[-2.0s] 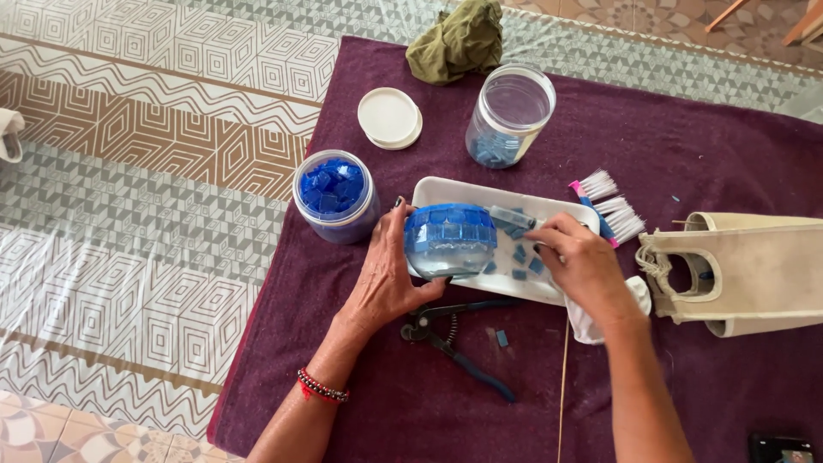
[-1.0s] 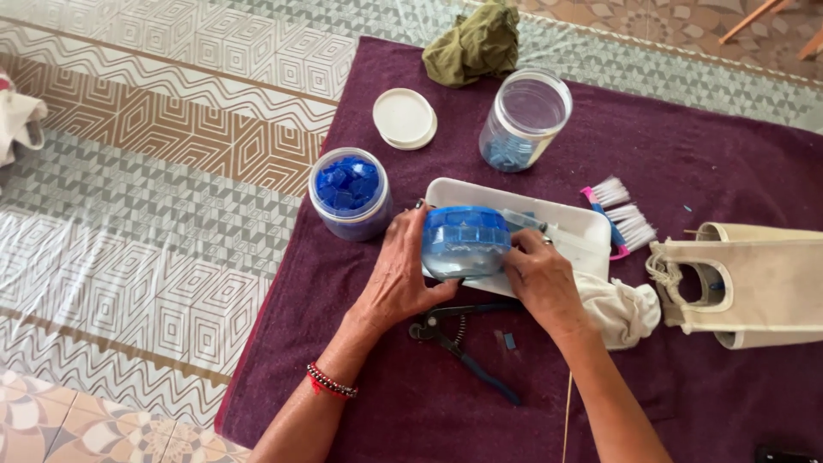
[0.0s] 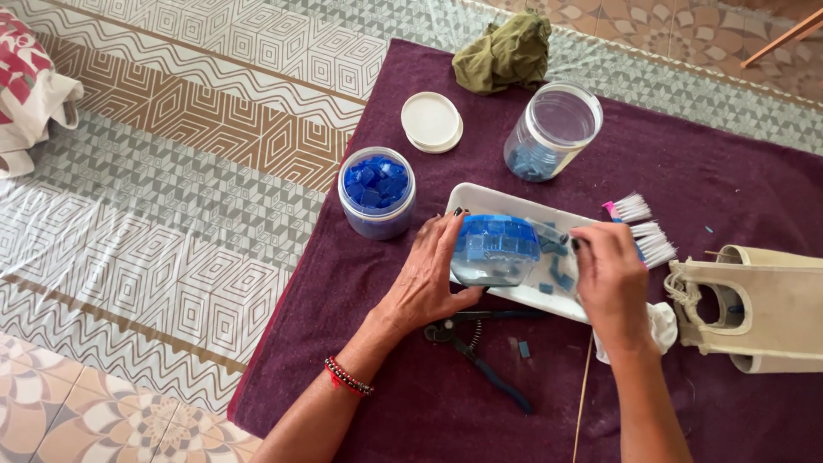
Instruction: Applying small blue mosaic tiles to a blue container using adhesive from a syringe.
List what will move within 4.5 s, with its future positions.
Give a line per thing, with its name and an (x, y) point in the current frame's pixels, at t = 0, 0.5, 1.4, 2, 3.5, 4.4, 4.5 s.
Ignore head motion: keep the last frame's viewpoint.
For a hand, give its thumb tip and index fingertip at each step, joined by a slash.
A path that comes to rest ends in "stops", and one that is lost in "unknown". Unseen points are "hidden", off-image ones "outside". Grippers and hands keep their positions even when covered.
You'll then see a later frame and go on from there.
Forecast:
small light blue mosaic tile: (574, 244) (496, 272) (491, 265) (492, 263) stops
left hand: (477, 285)/(460, 212) (479, 287)/(463, 216) (478, 288)/(464, 217) (480, 288)/(463, 216) (478, 261)/(472, 223) stops
right hand: (580, 238)/(574, 232) (496, 290)/(499, 288) (491, 272)/(498, 275) (498, 264)/(504, 267) (513, 259)/(508, 255) (512, 295)/(516, 274) (508, 291)/(511, 269)

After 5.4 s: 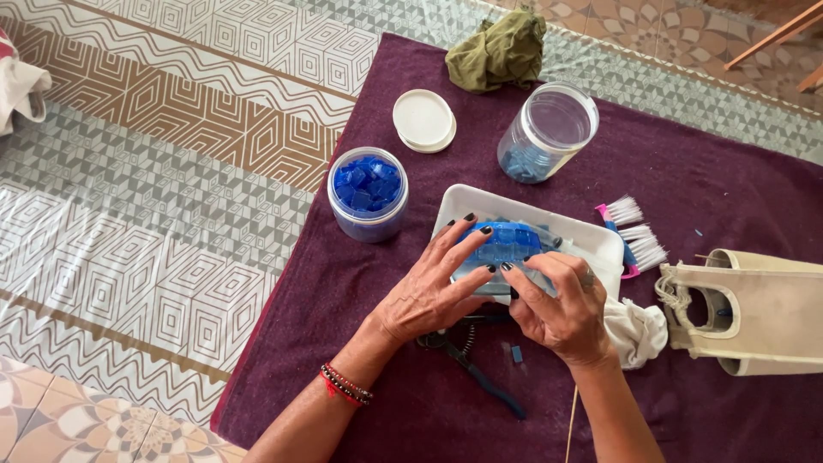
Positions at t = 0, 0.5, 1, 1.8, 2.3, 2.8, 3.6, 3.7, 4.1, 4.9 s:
small light blue mosaic tile: hidden hidden hidden hidden hidden hidden (561, 237) (559, 239) (540, 261) (535, 282)
left hand: (490, 293)/(492, 273) (489, 292)/(495, 271) (487, 290)/(499, 267) (481, 287)/(493, 260) (485, 287)/(476, 248) (489, 294)/(476, 257) (477, 270)/(471, 257) (479, 268)/(472, 257) (471, 267)/(467, 263) (470, 268)/(468, 263)
right hand: (510, 287)/(509, 269) (519, 279)/(509, 270) (521, 284)/(513, 274) (558, 256)/(547, 248) (535, 258)/(538, 249) (537, 257)/(539, 251) (573, 241)/(566, 233) (565, 249)/(563, 239) (546, 266)/(548, 258) (515, 278)/(493, 265)

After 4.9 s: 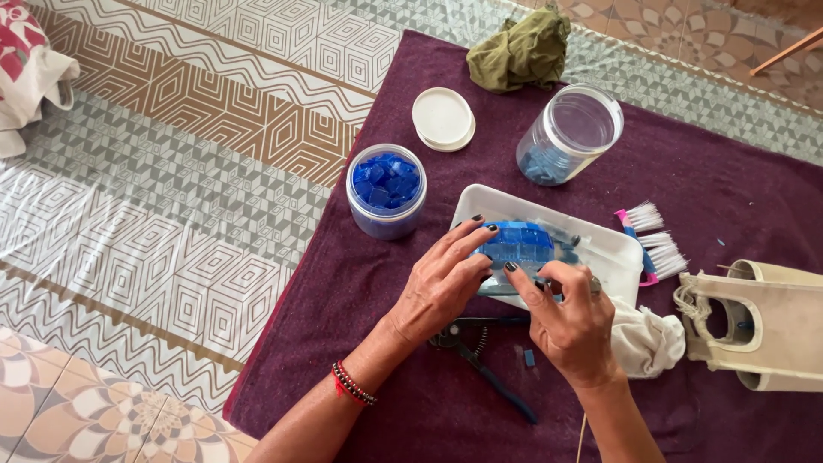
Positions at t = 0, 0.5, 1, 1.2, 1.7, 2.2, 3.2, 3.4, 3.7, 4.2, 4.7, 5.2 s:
small light blue mosaic tile: (553, 286) (562, 274) (570, 264) (576, 262) (544, 268) (534, 268) (529, 266) (529, 267) (530, 266) (533, 265) (534, 266) hidden
left hand: (487, 269)/(486, 264) (493, 267)/(494, 257) (491, 267)/(490, 252) (502, 289)/(484, 252) (514, 295)/(489, 241) (514, 295)/(488, 239) (513, 293)/(487, 238) (512, 292)/(487, 239) (512, 295)/(489, 240) (512, 292)/(486, 235) (515, 294)/(488, 237) (512, 295)/(486, 242)
right hand: (532, 281)/(511, 267) (547, 277)/(512, 266) (576, 274)/(583, 266) (580, 267)/(579, 248) (542, 274)/(539, 274) (537, 273)/(539, 276) (533, 270)/(533, 267) (532, 271)/(529, 268) (535, 269)/(528, 267) (557, 275)/(555, 274) (542, 278)/(538, 275) (517, 282)/(513, 267)

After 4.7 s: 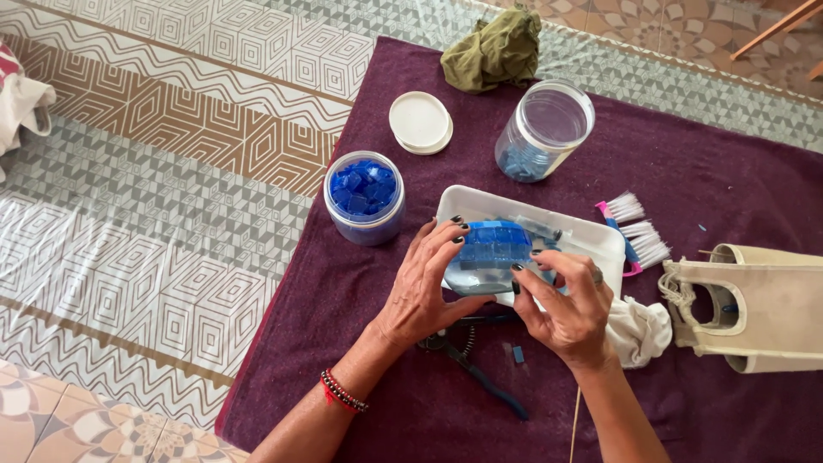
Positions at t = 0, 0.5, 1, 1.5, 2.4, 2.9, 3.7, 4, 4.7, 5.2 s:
left hand: (495, 293)/(462, 238) (492, 294)/(461, 243) (492, 293)/(463, 242) (492, 294)/(461, 241) (481, 304)/(469, 240) (474, 287)/(461, 232) stops
right hand: (519, 275)/(515, 273) (495, 281)/(490, 266) (496, 280)/(489, 266) (497, 283)/(490, 267) (518, 298)/(522, 249) (518, 293)/(520, 250) (522, 273)/(522, 245) (500, 280)/(521, 234) (495, 290)/(520, 235) (515, 282)/(516, 235)

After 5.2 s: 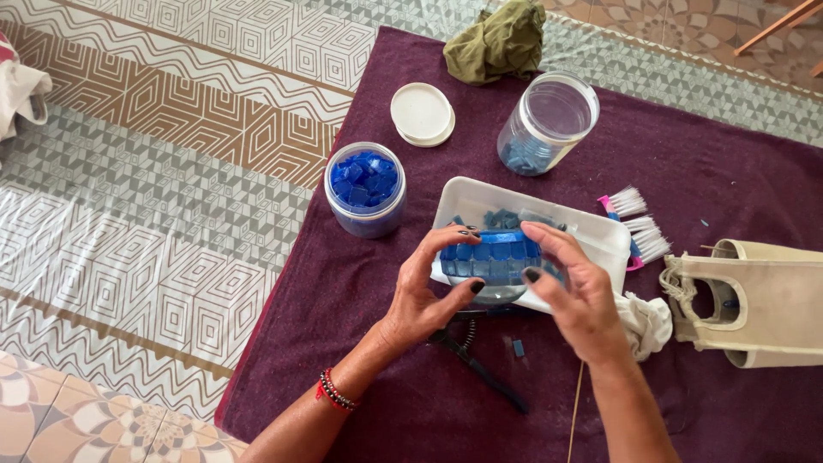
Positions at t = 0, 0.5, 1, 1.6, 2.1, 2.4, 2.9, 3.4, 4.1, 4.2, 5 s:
glass bowl with blue mosaic tiles: (490, 264) (492, 263) (488, 254) (495, 255) (473, 233) (471, 233) (464, 229) (461, 225) (467, 231) (466, 231) (458, 228)
left hand: (481, 281)/(469, 237) (485, 289)/(470, 237) (482, 284)/(462, 218) (482, 285)/(461, 215) (464, 271)/(398, 200) (463, 264)/(403, 205) (461, 259)/(403, 206) (459, 257)/(395, 205) (462, 261)/(405, 207) (461, 262)/(404, 207) (459, 256)/(384, 212)
right hand: (518, 278)/(520, 231) (516, 287)/(526, 232) (502, 300)/(537, 205) (507, 291)/(555, 204) (585, 250)/(574, 242) (574, 261)/(559, 258) (552, 257)/(536, 216) (532, 264)/(513, 215) (533, 251)/(525, 232) (530, 253)/(524, 230) (556, 243)/(545, 213)

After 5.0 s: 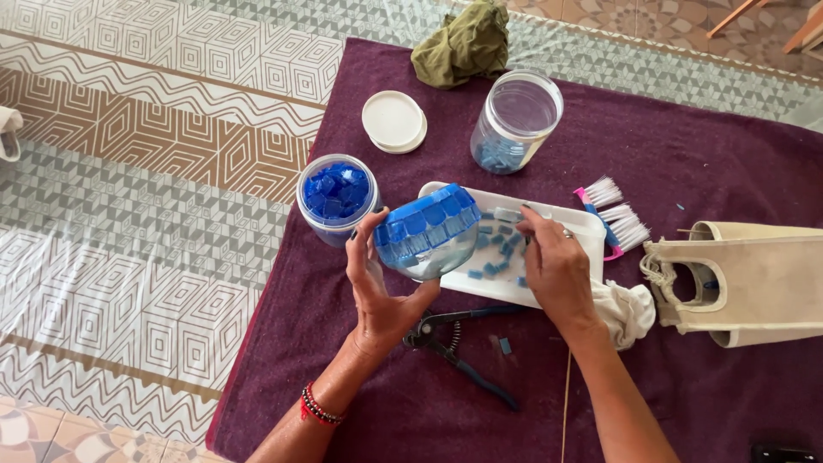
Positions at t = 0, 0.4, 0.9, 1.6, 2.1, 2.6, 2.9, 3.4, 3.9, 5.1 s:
glass bowl with blue mosaic tiles: (428, 231) (426, 230) (426, 231) (420, 228) (422, 230) (427, 236) (451, 250) (456, 253) (438, 239) (458, 252)
small light blue mosaic tile: hidden hidden hidden hidden hidden hidden (553, 220) (497, 269) (519, 257) hidden
left hand: (434, 258)/(350, 222) (434, 258)/(349, 224) (433, 260)/(351, 227) (429, 257)/(341, 229) (430, 261)/(342, 233) (434, 265)/(357, 223) (447, 278)/(396, 226) (450, 288)/(420, 226) (442, 274)/(371, 231) (451, 280)/(417, 225)
right hand: (531, 238)/(518, 208) (504, 251)/(500, 211) (501, 259)/(491, 211) (513, 246)/(502, 212) (475, 232)/(478, 183) (485, 219)/(476, 214) (555, 227)/(556, 201) (501, 281)/(498, 268) (527, 263)/(520, 255) (505, 257)/(509, 259)

